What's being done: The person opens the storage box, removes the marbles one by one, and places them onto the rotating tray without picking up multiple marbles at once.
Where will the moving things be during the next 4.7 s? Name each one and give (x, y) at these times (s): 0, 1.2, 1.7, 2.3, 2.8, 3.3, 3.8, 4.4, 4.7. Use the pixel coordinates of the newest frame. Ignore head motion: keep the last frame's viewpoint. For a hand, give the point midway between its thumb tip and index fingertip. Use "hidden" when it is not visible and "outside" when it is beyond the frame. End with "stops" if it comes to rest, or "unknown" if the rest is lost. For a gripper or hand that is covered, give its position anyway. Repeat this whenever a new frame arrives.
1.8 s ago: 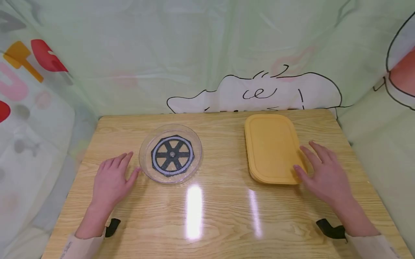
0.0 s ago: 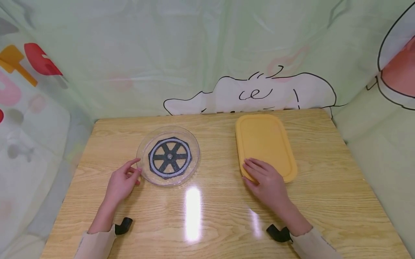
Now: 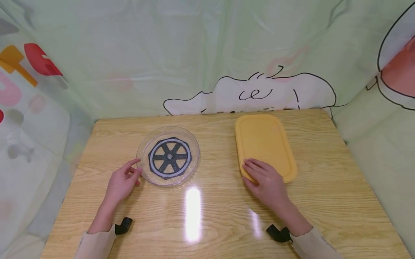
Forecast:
yellow storage box lid: (265, 147) (262, 148) (266, 145) (284, 137) (309, 132) (314, 138) (310, 147) (305, 151) (307, 151)
right hand: (252, 171) (252, 173) (262, 168) (304, 153) (353, 143) (360, 150) (353, 164) (350, 170) (349, 162)

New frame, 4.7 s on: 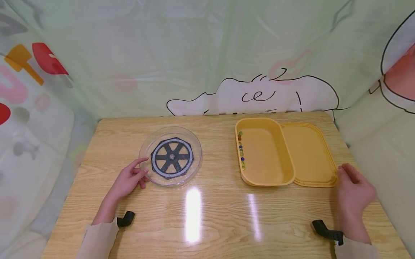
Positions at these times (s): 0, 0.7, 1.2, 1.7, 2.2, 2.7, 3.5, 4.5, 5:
green glass marble: (241, 133) (241, 133) (241, 133) (241, 133) (241, 133) (241, 134) (241, 126) (190, 141) (180, 145)
right hand: (351, 165) (298, 139) (271, 135) (257, 135) (252, 133) (250, 137) (249, 127) (197, 141) (187, 146)

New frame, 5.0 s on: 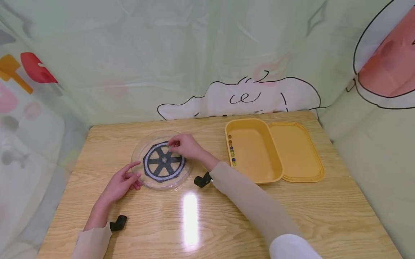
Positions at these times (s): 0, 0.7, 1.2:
green glass marble: (169, 147) (160, 167) (160, 167)
right hand: (179, 148) (183, 143) (219, 125)

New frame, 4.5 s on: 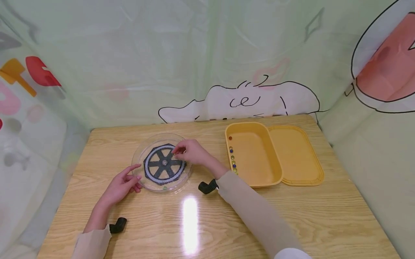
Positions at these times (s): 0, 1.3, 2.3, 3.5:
orange swirl glass marble: (174, 155) (157, 184) stops
right hand: (184, 155) (218, 132) (239, 138) (237, 133)

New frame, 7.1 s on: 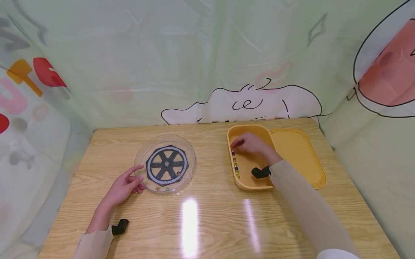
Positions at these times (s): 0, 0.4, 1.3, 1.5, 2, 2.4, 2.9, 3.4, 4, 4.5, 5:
dark green glass marble: (233, 150) (233, 150) (235, 144) (236, 140) (223, 137) (200, 150) (180, 159) (175, 163) (157, 169) stops
right hand: (242, 149) (242, 150) (244, 146) (245, 140) (232, 138) (209, 150) (189, 160) (182, 163) (191, 155) (222, 135) (240, 133)

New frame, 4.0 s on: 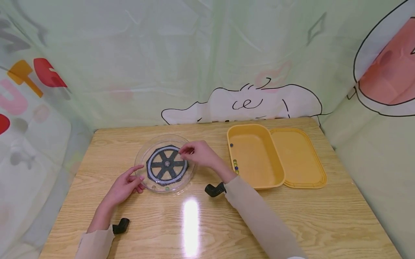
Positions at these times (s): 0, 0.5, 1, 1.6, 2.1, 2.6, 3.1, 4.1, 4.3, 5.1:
blue glass marble: (231, 145) (231, 145) (231, 145) (232, 140) (231, 141) (234, 139) (227, 136) (182, 159) (179, 161) (171, 183)
right hand: (190, 155) (222, 134) (240, 132) (241, 140) (240, 142) (242, 139) (235, 136) (191, 159) (189, 162) (206, 146)

